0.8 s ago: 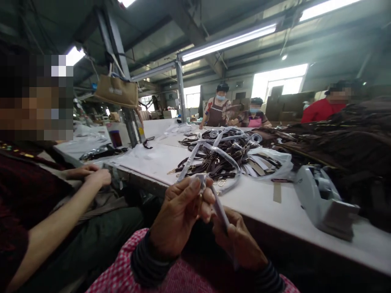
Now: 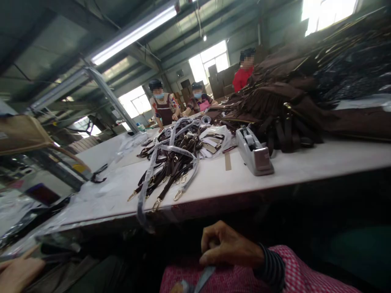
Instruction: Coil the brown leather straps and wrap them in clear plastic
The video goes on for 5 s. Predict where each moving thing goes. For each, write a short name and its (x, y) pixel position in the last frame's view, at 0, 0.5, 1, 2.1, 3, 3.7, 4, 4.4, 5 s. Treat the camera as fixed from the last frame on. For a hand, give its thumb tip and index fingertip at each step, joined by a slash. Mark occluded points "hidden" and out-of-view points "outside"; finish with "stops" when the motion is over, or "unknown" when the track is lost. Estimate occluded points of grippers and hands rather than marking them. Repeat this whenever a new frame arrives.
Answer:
brown leather strap in clear plastic sleeve: (205, 277) (182, 245) (181, 248) (178, 244) (169, 218) (184, 264) (172, 268) (185, 277) (185, 255)
right hand: (198, 268)/(207, 260) (193, 257)/(181, 238) outside (193, 252)/(194, 239) (178, 275)/(174, 283) (211, 292)/outside (214, 246)/(215, 246) (194, 260)/(180, 255) (189, 245)/(182, 239)

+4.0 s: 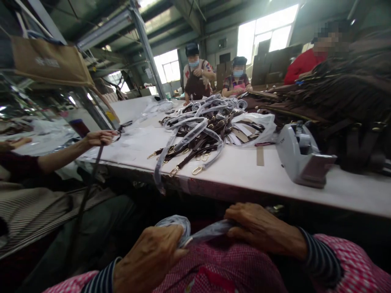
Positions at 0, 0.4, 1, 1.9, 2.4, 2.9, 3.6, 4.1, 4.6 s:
brown leather strap in clear plastic sleeve: (183, 230) (199, 246) (206, 229) (199, 202) (209, 200) (231, 149) (219, 151) stops
right hand: (228, 230)/(227, 230) (209, 235)/(197, 225) (210, 221)/(203, 212) (191, 237)/(183, 258) (206, 231)/(211, 250) (231, 170)/(238, 183) (219, 161)/(219, 163) stops

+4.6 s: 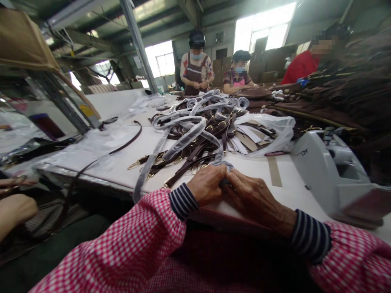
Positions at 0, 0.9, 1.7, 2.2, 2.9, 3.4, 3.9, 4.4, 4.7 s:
brown leather strap in clear plastic sleeve: (222, 168) (220, 168) (218, 168) (217, 168) (213, 169) stops
left hand: (218, 187)/(225, 184) (218, 190)/(225, 186) (219, 190)/(225, 187) (221, 190)/(225, 186) (221, 192)/(228, 173) (219, 191)/(227, 174) stops
right hand: (227, 184)/(223, 182) (225, 186)/(220, 183) (226, 186)/(224, 189) (225, 188)/(220, 187) (221, 186)/(219, 182) (223, 186)/(222, 189) (222, 185)/(219, 183) (218, 191)/(217, 185) (219, 192)/(219, 186)

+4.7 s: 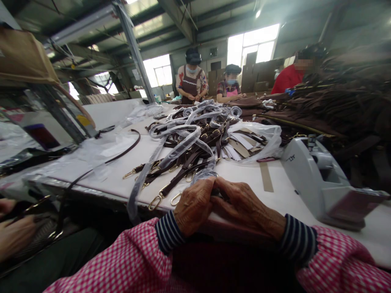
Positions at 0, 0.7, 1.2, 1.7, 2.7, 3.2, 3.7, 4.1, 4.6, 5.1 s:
brown leather strap in clear plastic sleeve: (206, 176) (206, 176) (205, 176) (205, 179) (207, 181) (207, 182) (206, 185) (205, 185) (206, 183) (208, 182)
left hand: (210, 200)/(220, 184) (210, 200)/(220, 183) (210, 201)/(219, 182) (213, 200)/(219, 182) (212, 197)/(207, 192) (211, 198)/(208, 192) (198, 200)/(198, 194) (200, 200)/(202, 196) (210, 198)/(211, 190) (211, 195)/(208, 188)
right hand: (213, 199)/(212, 193) (214, 198)/(211, 191) (214, 198)/(210, 191) (216, 200)/(212, 194) (214, 197)/(209, 185) (215, 196)/(213, 195) (215, 196)/(213, 193) (216, 197)/(212, 190) (214, 197)/(210, 188) (214, 196)/(210, 185)

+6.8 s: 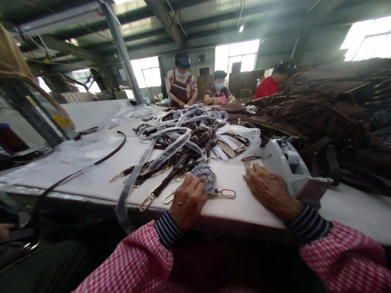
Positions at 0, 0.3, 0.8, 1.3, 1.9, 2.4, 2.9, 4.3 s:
brown leather strap in clear plastic sleeve: (204, 178) (204, 178) (204, 177) (208, 192) outside outside outside outside
beige paper strip: (248, 167) (248, 167) (248, 169) (253, 185) outside outside outside outside
left hand: (208, 191)/(205, 193) (207, 191)/(205, 192) (207, 191)/(205, 192) (210, 203)/(207, 206) outside outside outside outside
right hand: (250, 175)/(249, 177) (247, 176)/(250, 175) (259, 179)/(253, 179) (250, 185)/(246, 189) outside outside outside outside

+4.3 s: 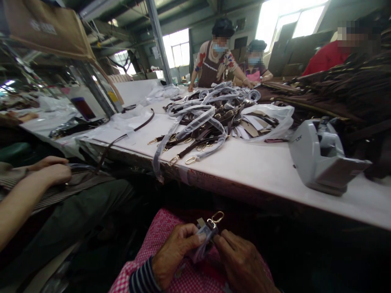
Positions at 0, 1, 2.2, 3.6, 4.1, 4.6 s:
brown leather strap in clear plastic sleeve: (204, 240) (202, 237) (203, 216) (204, 222) (203, 267) (202, 278)
beige paper strip: (202, 224) (200, 222) (201, 206) (207, 219) (215, 279) outside
left hand: (208, 234)/(206, 246) (204, 230)/(202, 240) (208, 226)/(202, 232) (207, 241)/(204, 246) outside/(215, 275) outside/(208, 286)
right hand: (223, 244)/(211, 245) (215, 243)/(208, 244) (223, 230)/(209, 219) (214, 236)/(215, 245) outside/(202, 261) outside

